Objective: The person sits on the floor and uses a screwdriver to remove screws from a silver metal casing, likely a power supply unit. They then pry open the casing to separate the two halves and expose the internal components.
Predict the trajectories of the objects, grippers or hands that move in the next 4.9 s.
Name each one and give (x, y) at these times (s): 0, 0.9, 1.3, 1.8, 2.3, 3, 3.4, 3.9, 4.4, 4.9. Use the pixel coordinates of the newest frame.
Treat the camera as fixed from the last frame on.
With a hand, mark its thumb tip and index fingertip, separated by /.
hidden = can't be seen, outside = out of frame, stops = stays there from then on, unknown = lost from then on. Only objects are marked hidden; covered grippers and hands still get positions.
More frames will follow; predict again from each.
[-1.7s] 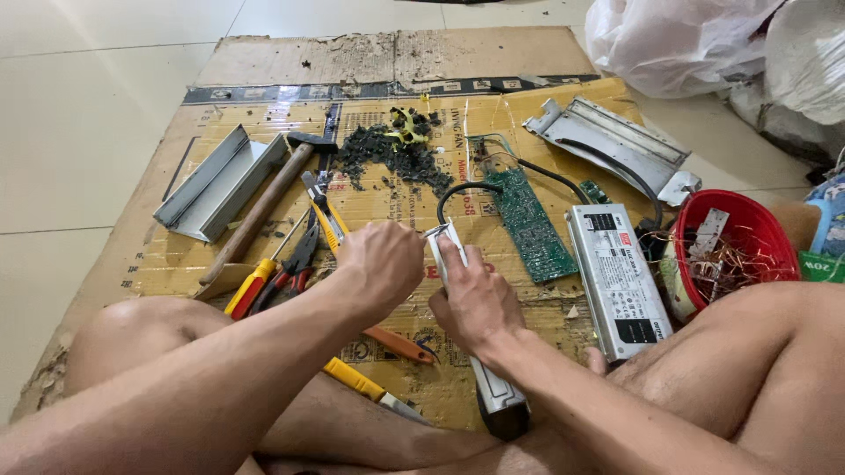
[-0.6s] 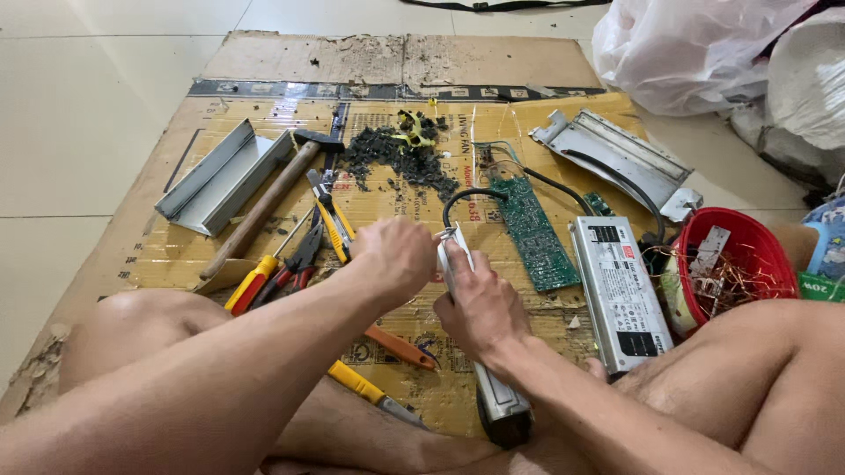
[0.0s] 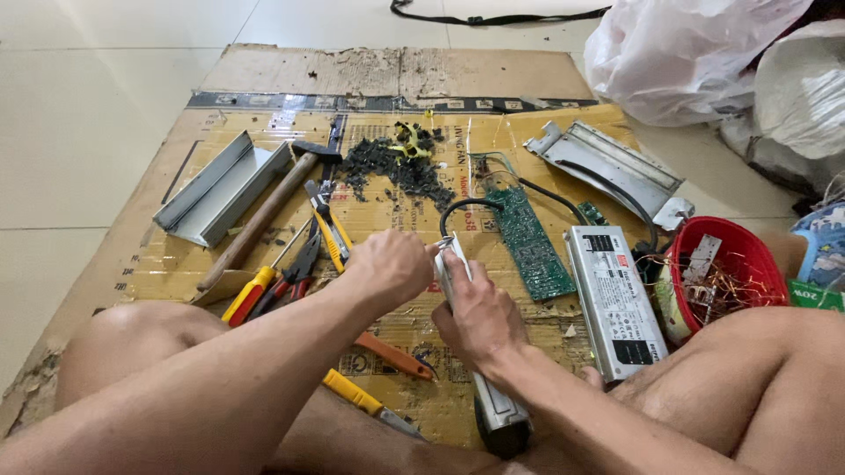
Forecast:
silver power supply with black cables: (477, 336) (475, 339) (476, 339) (475, 340) (478, 337) (476, 338) (477, 338) (476, 336) (478, 336) (453, 285)
small metal screwdriver: (436, 247) (403, 330) (405, 334) (435, 247) (440, 244) (433, 249) (434, 247) (428, 250) (391, 282) (327, 285)
left hand: (437, 257)/(413, 279) (416, 332)/(405, 358) (419, 333)/(406, 360) (432, 267)/(421, 282) (439, 265)/(426, 272) (425, 275)/(415, 289) (440, 260)/(427, 289) (419, 252)/(415, 292) (388, 291)/(394, 307) (322, 306)/(330, 302)
right hand: (454, 302)/(451, 262) (431, 292)/(445, 237) (428, 275)/(447, 236) (429, 284)/(460, 279) (427, 276)/(463, 283) (434, 305)/(463, 289) (447, 283)/(467, 286) (443, 303)/(463, 285) (444, 311)/(466, 287) (460, 304)/(432, 273)

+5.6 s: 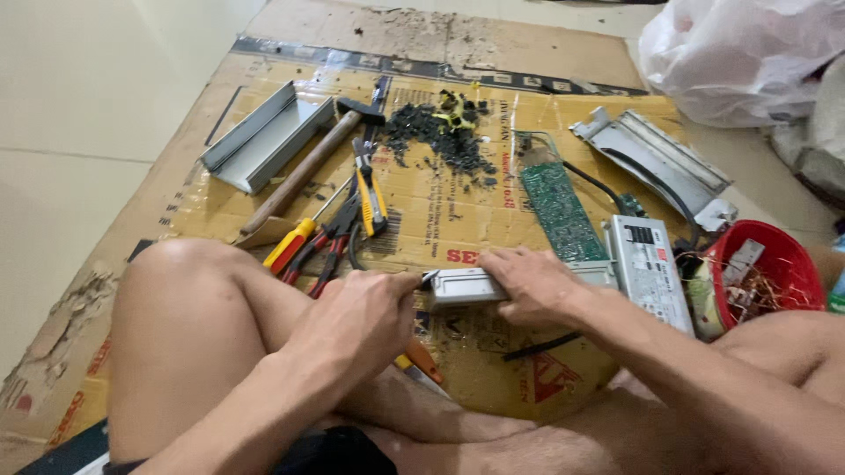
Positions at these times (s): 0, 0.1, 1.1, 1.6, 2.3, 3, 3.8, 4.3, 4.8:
small metal screwdriver: (421, 280) (424, 278) (428, 283) (438, 286) (437, 289) (438, 286) (441, 282) (441, 278) (438, 285)
left hand: (408, 298)/(412, 304) (409, 297)/(409, 306) (420, 291)/(435, 315) (438, 313)/(430, 325) (434, 318)/(434, 313) (429, 316)/(432, 312) (428, 316)/(433, 311) (436, 313)/(432, 320) (421, 313)/(427, 315)
right hand: (502, 306)/(479, 272) (477, 313)/(483, 275) (452, 306)/(484, 266) (427, 311)/(460, 275) (438, 285)/(461, 281) (443, 275)/(449, 276) (445, 273)/(455, 277) (453, 261)/(472, 290) (441, 300)/(462, 270)

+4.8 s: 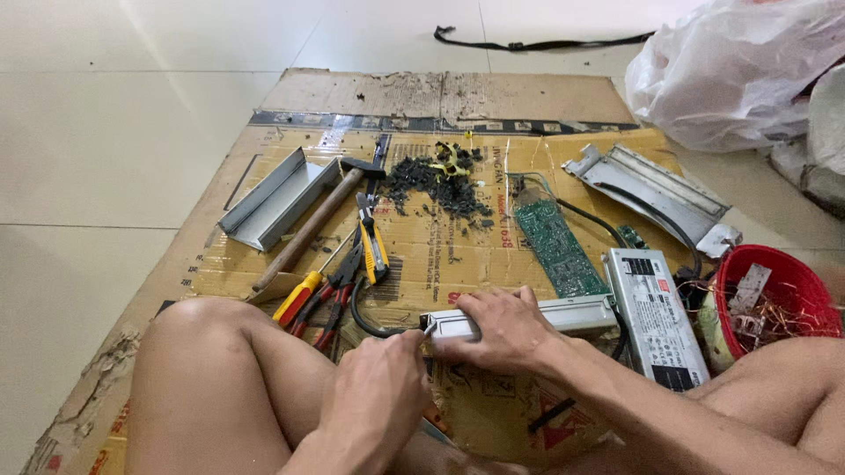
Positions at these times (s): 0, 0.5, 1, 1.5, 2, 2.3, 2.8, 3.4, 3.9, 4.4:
small metal screwdriver: (426, 332) (420, 330) (424, 300) (428, 303) (427, 302) (427, 302) (426, 301) (424, 302) (422, 303) (428, 299)
left hand: (411, 361)/(419, 362) (414, 343)/(406, 366) (413, 318)/(416, 335) (414, 323)/(414, 337) (419, 326)/(417, 329) (428, 322)/(423, 330) (412, 319)/(423, 330) (418, 321)/(419, 334) (424, 315)/(434, 313) (404, 327)/(418, 332)
right hand: (434, 347)/(457, 314) (441, 350)/(453, 301) (448, 320)/(466, 296) (444, 333)/(466, 306) (458, 334)/(462, 301) (457, 326)/(468, 301) (444, 330)/(469, 300) (451, 336)/(466, 301) (441, 323)/(465, 295) (446, 329)/(468, 298)

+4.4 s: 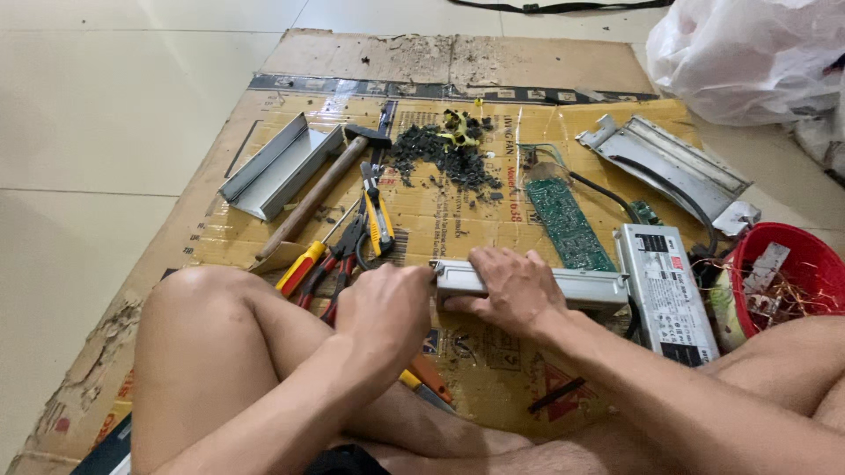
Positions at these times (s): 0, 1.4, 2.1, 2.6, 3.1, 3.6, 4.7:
left hand: (409, 300)/(423, 305) (427, 289)/(433, 295) (422, 298)/(429, 302) (421, 295)/(421, 297) (436, 295)/(444, 301) (423, 299)/(429, 304) (417, 301)/(413, 303)

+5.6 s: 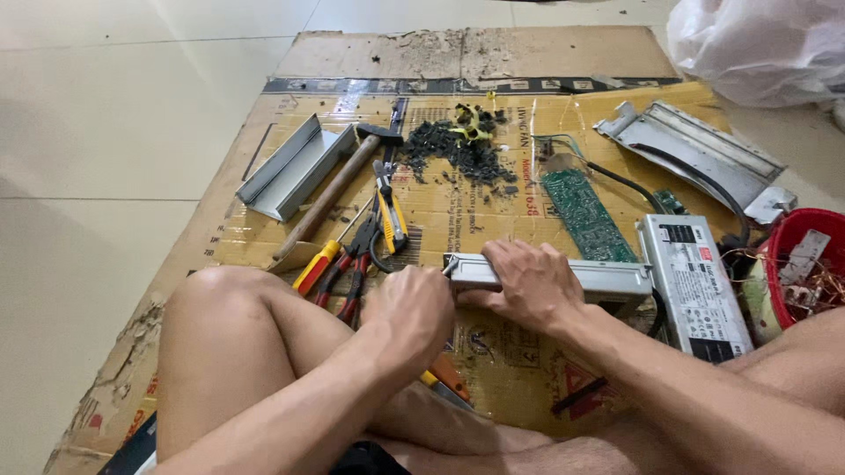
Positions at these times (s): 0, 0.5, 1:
left hand: (433, 306)/(429, 319) (439, 278)/(430, 304) (457, 284)/(453, 321)

